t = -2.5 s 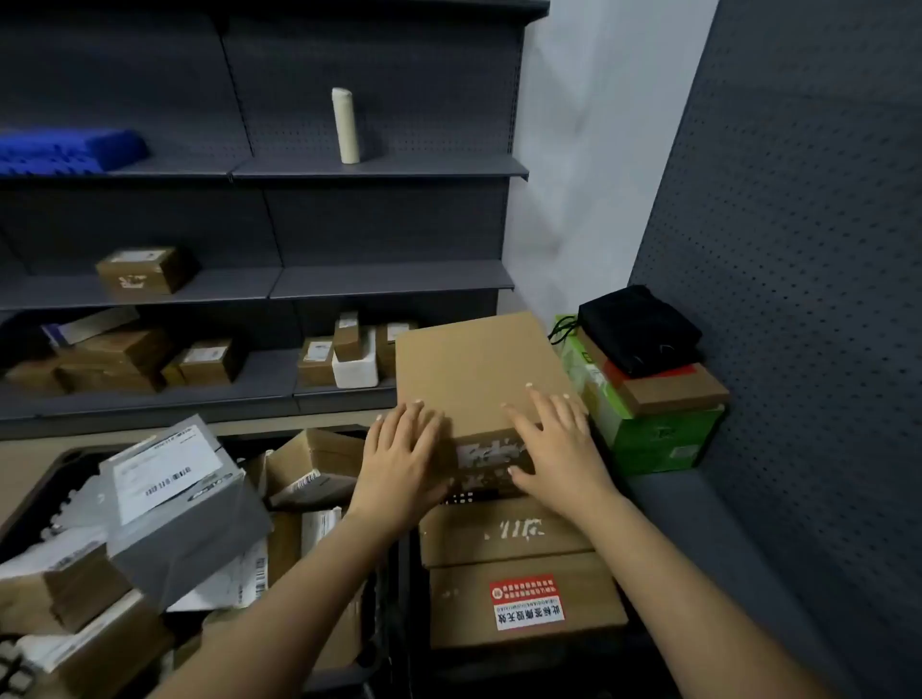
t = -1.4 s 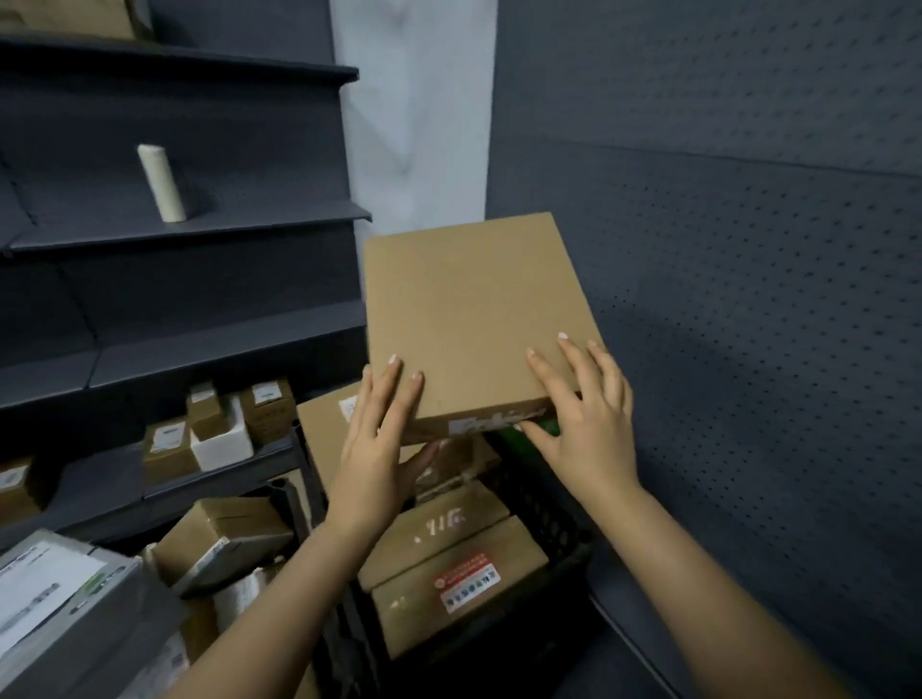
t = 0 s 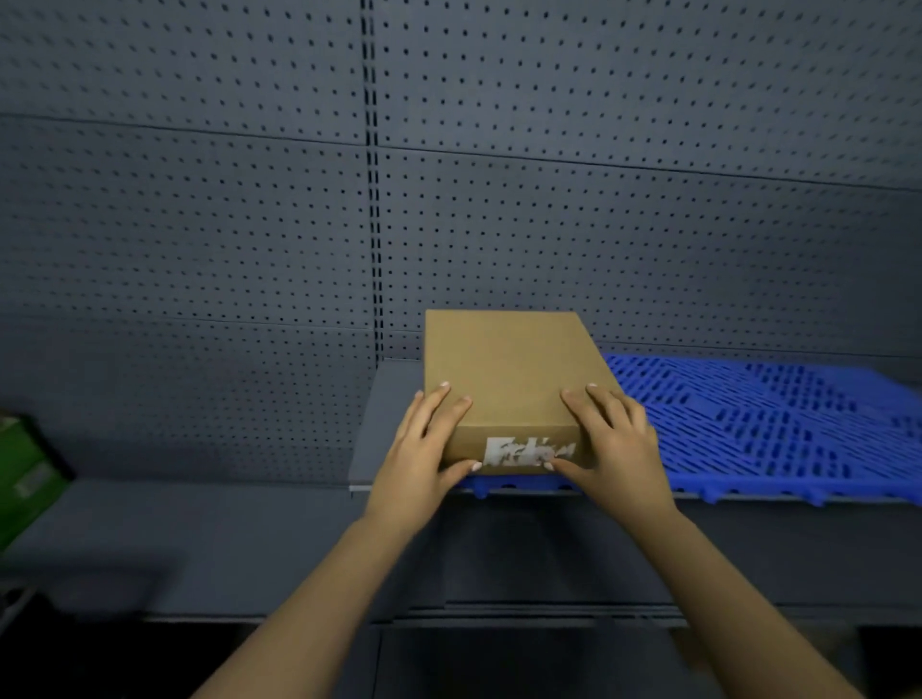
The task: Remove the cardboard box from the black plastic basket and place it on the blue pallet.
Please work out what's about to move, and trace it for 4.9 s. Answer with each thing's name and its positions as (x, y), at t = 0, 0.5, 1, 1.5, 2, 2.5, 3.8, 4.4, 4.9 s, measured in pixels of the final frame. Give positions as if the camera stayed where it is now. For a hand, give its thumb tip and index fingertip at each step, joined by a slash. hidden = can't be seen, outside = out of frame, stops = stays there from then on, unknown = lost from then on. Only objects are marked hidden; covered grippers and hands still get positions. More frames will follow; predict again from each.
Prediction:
plain cardboard box with torn sticker: (514, 386) (509, 389) (508, 390) (510, 393) (491, 398) stops
left hand: (476, 461)/(466, 394) (440, 474)/(466, 393) (441, 474)/(466, 393) (431, 479)/(463, 389) (390, 515)/(385, 427) (47, 590)/outside outside outside outside
right hand: (548, 461)/(570, 392) (541, 455)/(561, 389) (544, 459)/(562, 395) (542, 452)/(559, 391) (467, 474)/(469, 425) (94, 532)/(86, 462) outside outside outside

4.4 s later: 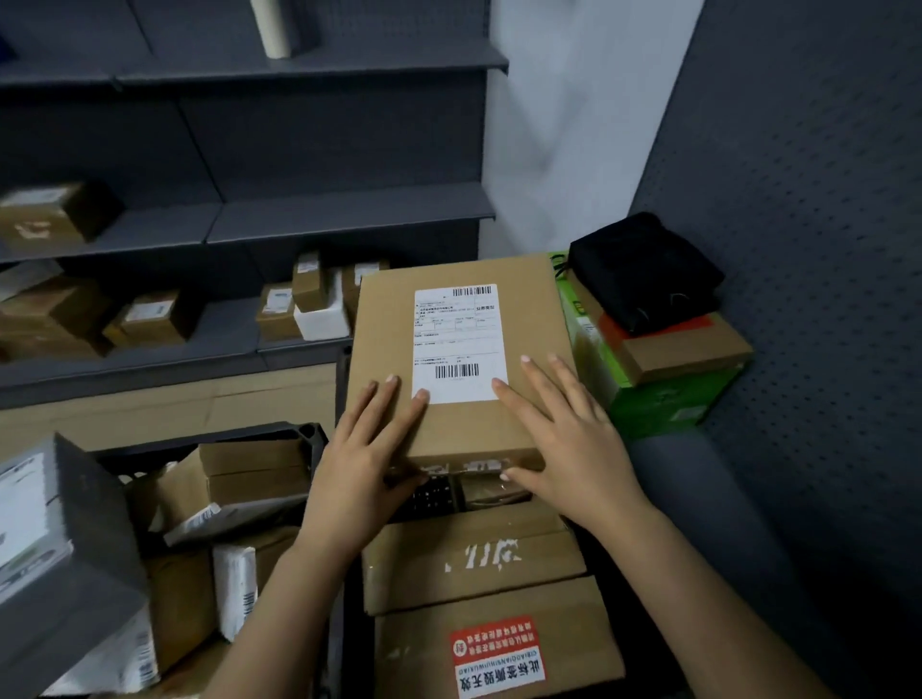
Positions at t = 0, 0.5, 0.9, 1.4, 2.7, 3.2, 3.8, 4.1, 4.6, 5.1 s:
cardboard box with white shipping label: (461, 363) (595, 384) hidden hidden hidden hidden hidden hidden hidden hidden
left hand: (420, 481)/(416, 386) (471, 493)/(500, 378) unknown
right hand: (505, 478)/(502, 379) (596, 575)/(683, 442) unknown

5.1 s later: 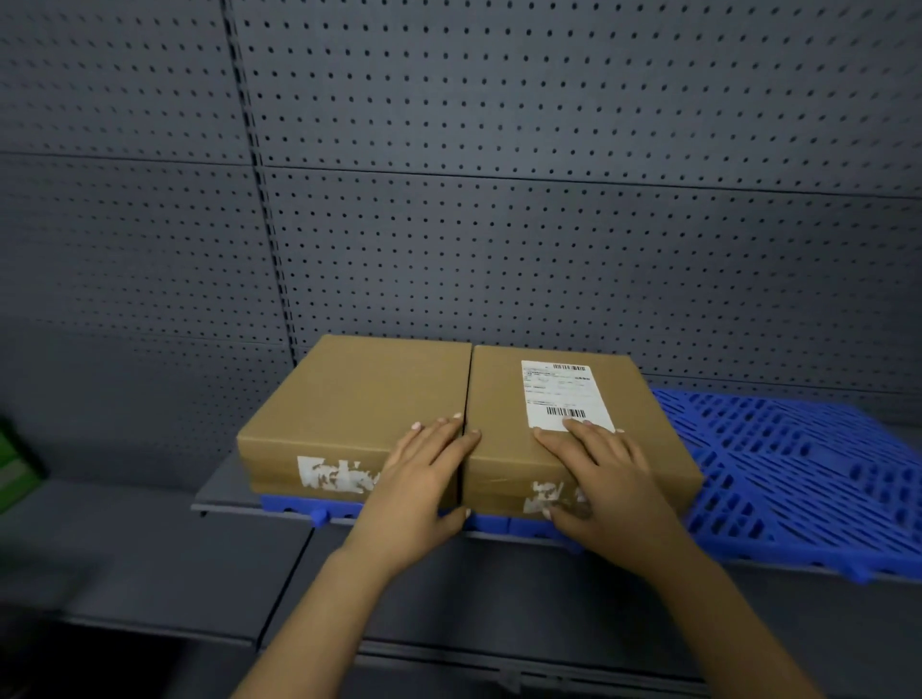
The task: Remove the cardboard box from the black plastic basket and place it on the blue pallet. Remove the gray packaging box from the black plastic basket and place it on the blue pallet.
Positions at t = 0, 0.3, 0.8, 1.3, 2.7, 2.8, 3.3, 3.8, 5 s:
cardboard box with white shipping label: (571, 429) (540, 435) stops
left hand: (472, 507)/(481, 424) (467, 509)/(471, 431) (223, 605)/(200, 516) outside outside outside outside unknown
right hand: (543, 506)/(539, 431) (525, 505)/(509, 441) (270, 577)/(241, 505) outside outside outside outside outside unknown

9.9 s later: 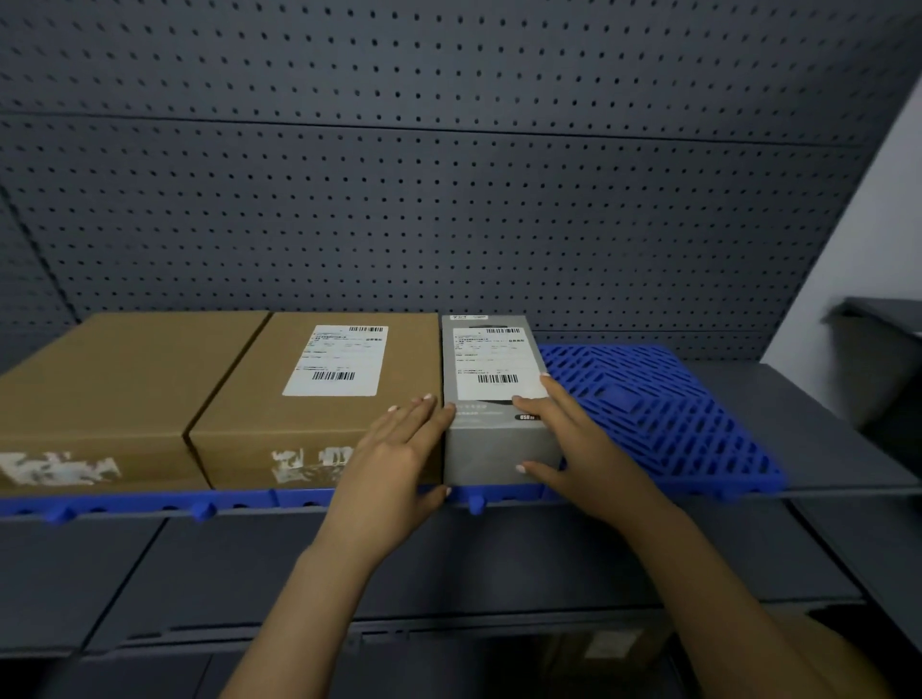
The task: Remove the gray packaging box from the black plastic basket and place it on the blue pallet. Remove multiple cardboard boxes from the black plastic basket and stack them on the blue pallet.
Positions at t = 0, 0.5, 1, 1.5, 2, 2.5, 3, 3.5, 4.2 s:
gray packaging box with shipping label: (494, 395) (488, 391) (482, 377) stops
left hand: (445, 495)/(450, 403) (438, 489)/(450, 402) (428, 504)/(429, 426) outside unknown
right hand: (517, 466)/(509, 401) (518, 463)/(512, 395) (488, 471)/(472, 418) outside unknown

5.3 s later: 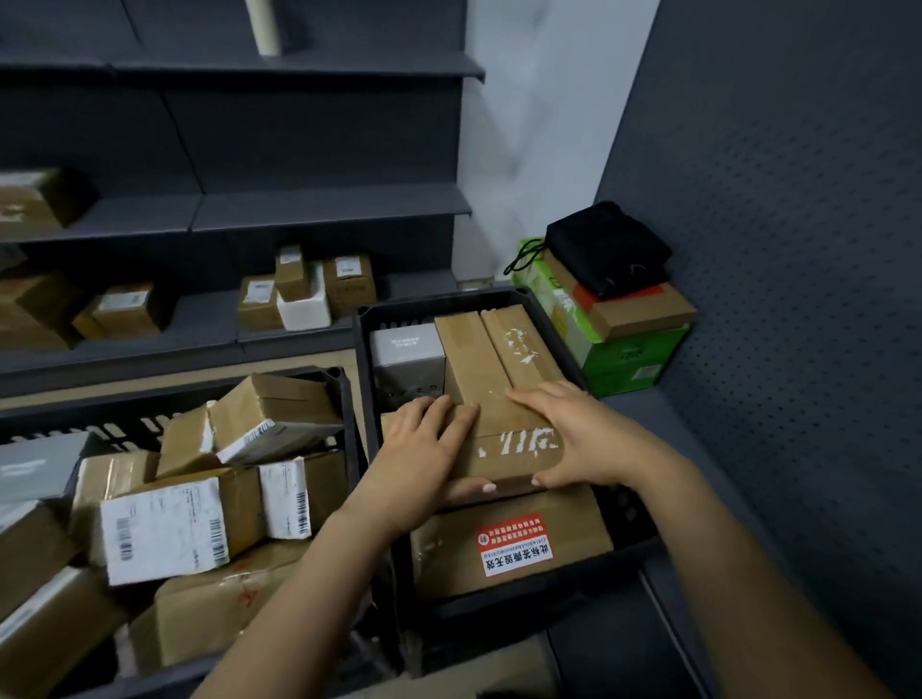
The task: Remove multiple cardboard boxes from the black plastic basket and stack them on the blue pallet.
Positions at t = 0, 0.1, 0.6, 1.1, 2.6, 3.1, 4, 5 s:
plain cardboard box with white streaks: (487, 444) (488, 446) (534, 504) outside hidden hidden hidden hidden
left hand: (498, 481)/(473, 394) (497, 488)/(477, 390) (475, 602)/(517, 480) unknown
right hand: (531, 482)/(507, 381) (534, 489)/(513, 377) (568, 615)/(569, 484) unknown

